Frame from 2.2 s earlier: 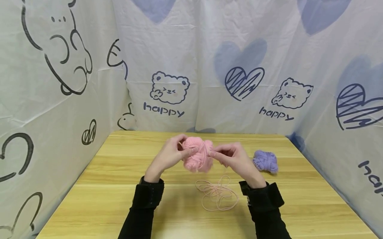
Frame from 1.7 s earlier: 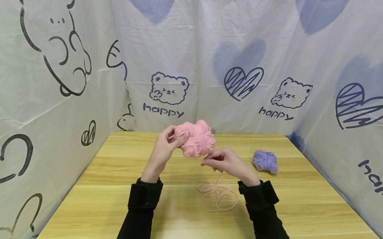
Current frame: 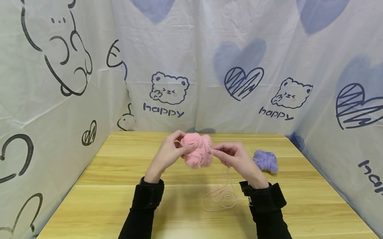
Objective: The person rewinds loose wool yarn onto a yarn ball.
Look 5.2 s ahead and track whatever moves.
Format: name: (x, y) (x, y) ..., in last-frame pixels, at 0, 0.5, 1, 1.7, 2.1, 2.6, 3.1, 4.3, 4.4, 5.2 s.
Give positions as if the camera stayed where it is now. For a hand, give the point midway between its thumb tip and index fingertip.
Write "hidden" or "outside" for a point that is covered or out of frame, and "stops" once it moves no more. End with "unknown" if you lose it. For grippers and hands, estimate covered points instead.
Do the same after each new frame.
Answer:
pink yarn ball with loose strand: (197, 150) (193, 134) (198, 145) (200, 169) (198, 152) (193, 132) (196, 144) (198, 155) (198, 155) (200, 151)
left hand: (191, 144) (181, 131) (187, 137) (197, 159) (192, 145) (180, 129) (184, 135) (191, 147) stops
right hand: (211, 153) (203, 159) (209, 164) (212, 153) (211, 153) (205, 160) (209, 158) (212, 150) (214, 149) (238, 135)

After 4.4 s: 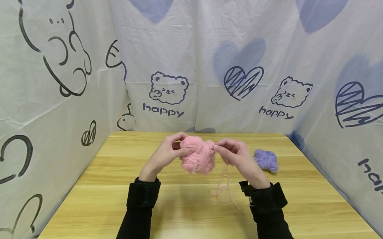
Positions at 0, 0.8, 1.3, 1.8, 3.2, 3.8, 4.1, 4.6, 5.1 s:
pink yarn ball with loose strand: (197, 155) (200, 151) (200, 139) (198, 125) (208, 154) (202, 132) (202, 128) (211, 155) (205, 141)
left hand: (191, 147) (189, 146) (189, 143) (186, 137) (193, 155) (190, 142) (190, 140) (192, 158) (191, 148)
right hand: (214, 149) (238, 135) (216, 146) (198, 157) (228, 139) (212, 152) (200, 157) (218, 151) (222, 145)

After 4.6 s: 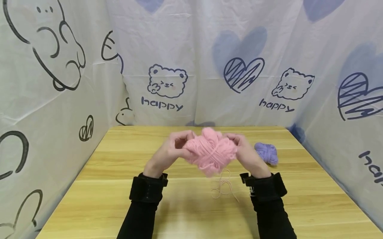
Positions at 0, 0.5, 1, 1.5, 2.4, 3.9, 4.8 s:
pink yarn ball with loose strand: (211, 151) (204, 136) (200, 123) (213, 147) (204, 135) (209, 138) (204, 142)
left hand: (191, 154) (190, 143) (189, 135) (195, 144) (192, 131) (194, 135) (193, 139)
right hand: (217, 146) (222, 140) (202, 154) unknown

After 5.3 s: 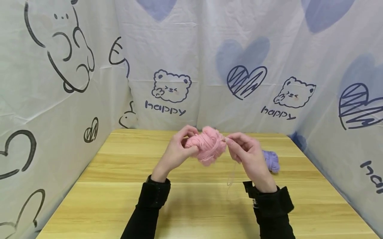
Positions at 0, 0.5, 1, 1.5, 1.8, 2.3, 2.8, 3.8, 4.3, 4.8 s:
pink yarn ball with loose strand: (207, 145) (202, 129) (207, 132) (213, 156) (210, 155) (206, 134) (205, 131) (214, 158) (211, 153) (211, 140)
left hand: (196, 143) (191, 132) (192, 134) (198, 150) (198, 150) (194, 137) (191, 134) (199, 154) (199, 151) (203, 144)
right hand: (225, 142) (208, 157) (207, 154) (220, 146) (231, 142) (213, 151) (206, 156) (225, 143) (226, 144) (221, 138)

